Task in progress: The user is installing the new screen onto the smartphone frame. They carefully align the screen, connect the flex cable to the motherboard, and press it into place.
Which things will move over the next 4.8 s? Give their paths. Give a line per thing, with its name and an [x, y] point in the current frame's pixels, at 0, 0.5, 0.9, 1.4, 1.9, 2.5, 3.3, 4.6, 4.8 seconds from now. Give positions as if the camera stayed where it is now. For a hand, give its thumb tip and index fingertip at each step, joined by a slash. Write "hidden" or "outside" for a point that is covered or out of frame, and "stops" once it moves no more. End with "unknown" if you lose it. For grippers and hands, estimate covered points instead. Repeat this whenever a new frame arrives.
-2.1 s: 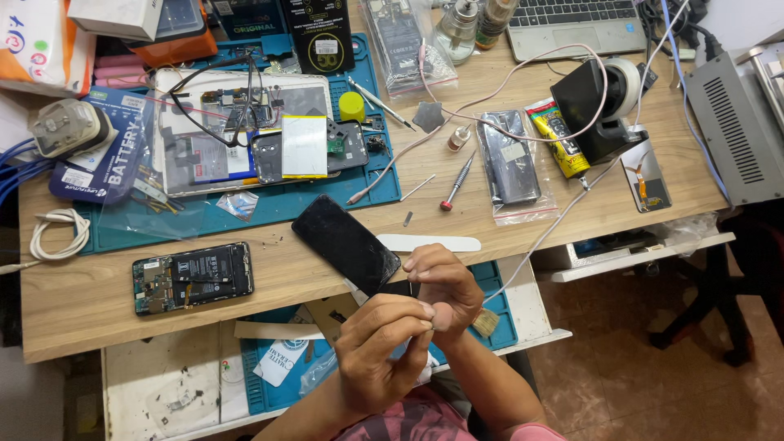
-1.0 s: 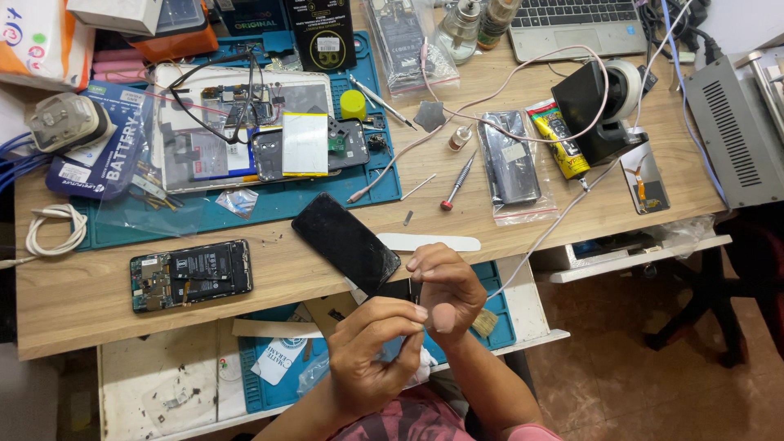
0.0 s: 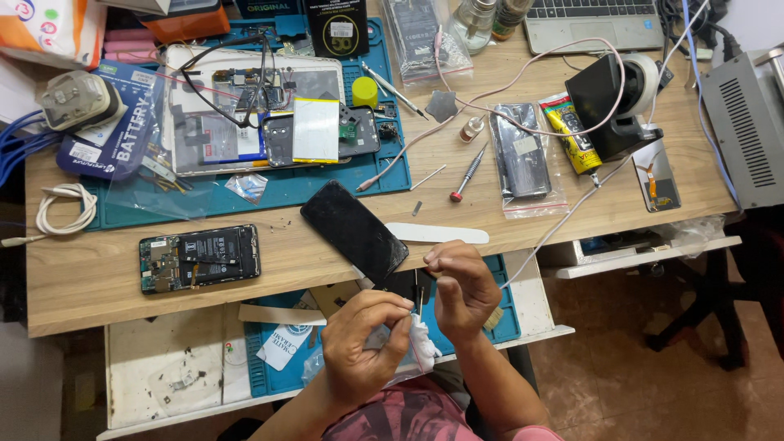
left hand: [410, 320]/[407, 322] [396, 312]/[400, 314] [395, 321]/[399, 322] [391, 320]/[395, 319] [346, 311]/[352, 312] [327, 315]/[333, 312] [317, 332]/[323, 334] [431, 296]/[428, 286] [434, 295]/[441, 275]
right hand: [448, 286]/[442, 272] [438, 294]/[432, 296] [486, 308]/[443, 294] [464, 297]/[434, 290] [410, 291]/[405, 305] [378, 305]/[376, 305] [417, 293]/[417, 285] [417, 292]/[393, 279] [400, 284]/[396, 279]

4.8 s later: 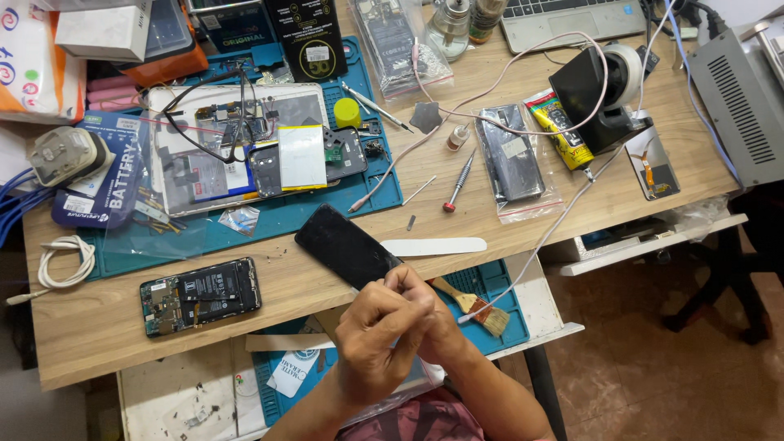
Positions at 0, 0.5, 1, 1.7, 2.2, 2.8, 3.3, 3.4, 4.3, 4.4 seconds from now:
cracked black phone screen: [345, 249] [345, 249] [345, 248] [330, 242] [345, 249] [369, 258] [379, 263] [380, 263] [366, 262] [367, 261]
white plastic pry strip: [434, 246] [434, 246] [434, 246] [387, 263] [389, 263] [425, 263] [442, 262] [444, 259] [437, 229] [437, 230]
left hand: [426, 323]/[431, 304] [331, 315]/[318, 279] [330, 300]/[313, 268] [350, 241]/[305, 231] [366, 255]/[325, 234] [408, 283]/[340, 243] [402, 293]/[350, 248] [395, 296]/[355, 247] [377, 305]/[345, 245] [376, 306]/[346, 244]
right hand: [396, 308]/[394, 301] [384, 266]/[386, 215] [370, 256]/[358, 212] [394, 276]/[394, 260] [391, 270]/[385, 270] [404, 260]/[402, 260] [421, 264]/[422, 270] [420, 262]/[421, 266] [453, 167]/[476, 139] [449, 152]/[464, 142]

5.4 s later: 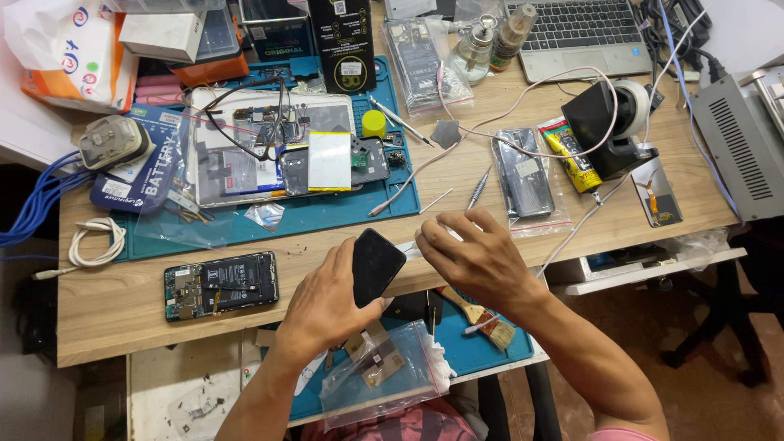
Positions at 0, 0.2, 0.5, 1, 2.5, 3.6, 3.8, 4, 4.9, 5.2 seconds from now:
cracked black phone screen: [376, 266] [376, 267] [377, 267] [372, 268] [385, 279] [388, 285] [389, 285] [390, 285] [387, 277] [389, 275]
white plastic pry strip: [410, 251] [409, 252] [411, 252] [440, 244] [434, 276] [436, 273] [436, 274] [437, 275] [436, 271] [441, 278]
small clear bottle: [448, 233] [447, 232] [447, 233] [459, 186] [457, 157] stops
left hand: [385, 306]/[356, 245] [385, 308]/[356, 247] [385, 308]/[356, 247] [382, 310]/[352, 247] [385, 323]/[370, 253] [393, 328]/[374, 259] [394, 328]/[376, 259] [396, 327]/[378, 258] [401, 309]/[371, 247] [405, 308]/[370, 246]
right hand: [430, 245]/[426, 248] [427, 246]/[424, 247] [427, 244]/[426, 247] [462, 197]/[463, 182] [420, 278]/[416, 283] [416, 273]/[419, 282] [417, 273]/[420, 282] [419, 273]/[419, 280] [422, 269]/[413, 274] [426, 274]/[424, 267]

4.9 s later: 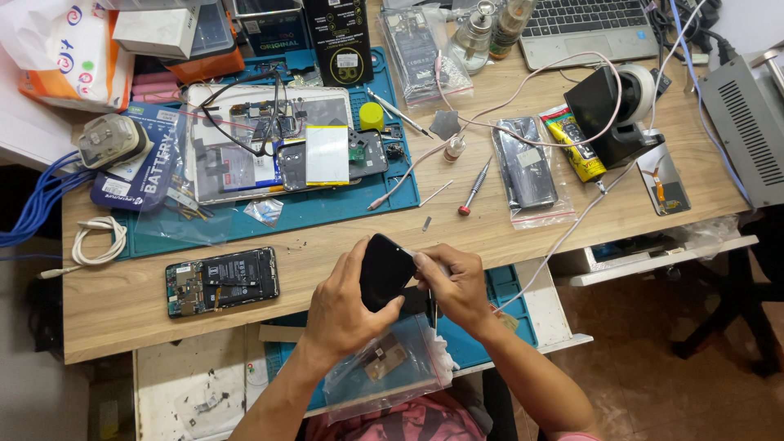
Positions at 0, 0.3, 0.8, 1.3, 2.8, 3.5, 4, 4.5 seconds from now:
white plastic pry strip: [436, 265] [441, 271] [429, 263] [449, 273] [418, 208] stops
small clear bottle: [454, 148] [454, 148] [454, 148] [454, 148] [454, 148] [445, 213] [434, 228] [433, 228]
right hand: [422, 263]/[413, 268] [426, 267]/[424, 261] [432, 270]/[427, 256] [432, 268]/[429, 268] [491, 160]/[494, 152] [443, 227]/[442, 199] [417, 239]/[408, 240] [415, 242]/[410, 241]

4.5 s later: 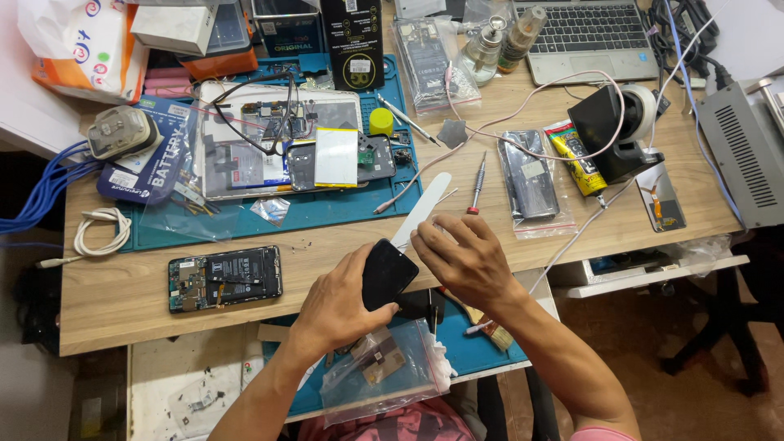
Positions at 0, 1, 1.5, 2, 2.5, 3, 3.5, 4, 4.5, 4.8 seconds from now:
cracked black phone screen: [387, 274] [385, 275] [384, 275] [396, 295] [396, 303] [399, 325] [399, 303] [349, 250] [364, 259] [382, 272]
white plastic pry strip: [421, 209] [416, 209] [415, 209] [421, 270] [419, 277] [419, 292] [444, 280] [416, 287] [419, 286] [416, 271]
small clear bottle: [442, 233] [501, 154] [494, 142] [478, 144] stops
left hand: [399, 312]/[373, 249] [394, 312]/[377, 251] [394, 312]/[378, 251] [392, 332]/[391, 265] [389, 345]/[395, 275] [401, 366]/[403, 302] [376, 331]/[405, 262] [305, 239]/[366, 224] [321, 237]/[381, 232] [344, 258]/[406, 258]
right hand: [424, 246]/[418, 245] [503, 174]/[506, 144] [485, 155]/[496, 141] [412, 268]/[414, 243] [419, 281]/[420, 286] [427, 299]/[427, 304] [425, 294]/[420, 298] [398, 290]/[393, 297] [410, 285]/[410, 299] [414, 271]/[414, 285]

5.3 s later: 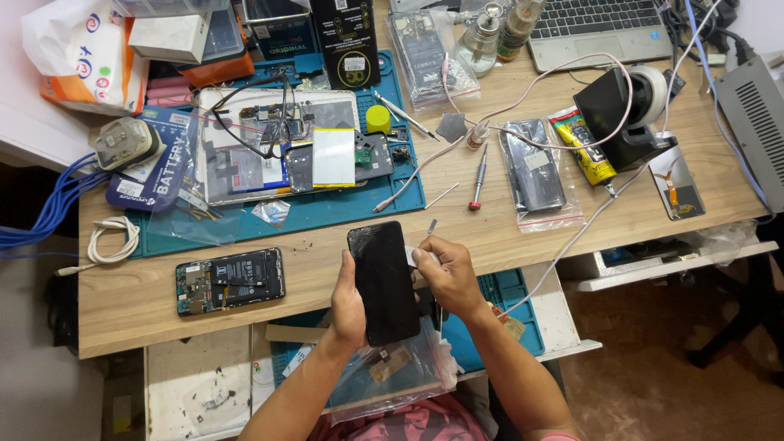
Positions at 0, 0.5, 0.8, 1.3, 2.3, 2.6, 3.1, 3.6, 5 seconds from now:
cracked black phone screen: [383, 283] [388, 298] [390, 308] [392, 307] [392, 324] [387, 321] [366, 270] [362, 250] [383, 249]
white plastic pry strip: [419, 256] [423, 251] [434, 255] [446, 259] [437, 283] [439, 268] [433, 184] [445, 204] [445, 204]
left hand: [353, 263]/[408, 259] [356, 270]/[412, 275] [362, 271]/[421, 283] [364, 274]/[423, 284] [375, 286]/[426, 309] [369, 281]/[425, 302] [322, 250]/[382, 248] [330, 252]/[352, 233] [384, 273]/[367, 218]
right hand: [419, 257]/[418, 271] [422, 254]/[422, 267] [422, 258]/[442, 272] [429, 263]/[431, 273] [430, 277]/[449, 281] [447, 267]/[454, 275] [442, 199]/[458, 165] [385, 316]/[391, 247] [379, 328]/[405, 226]

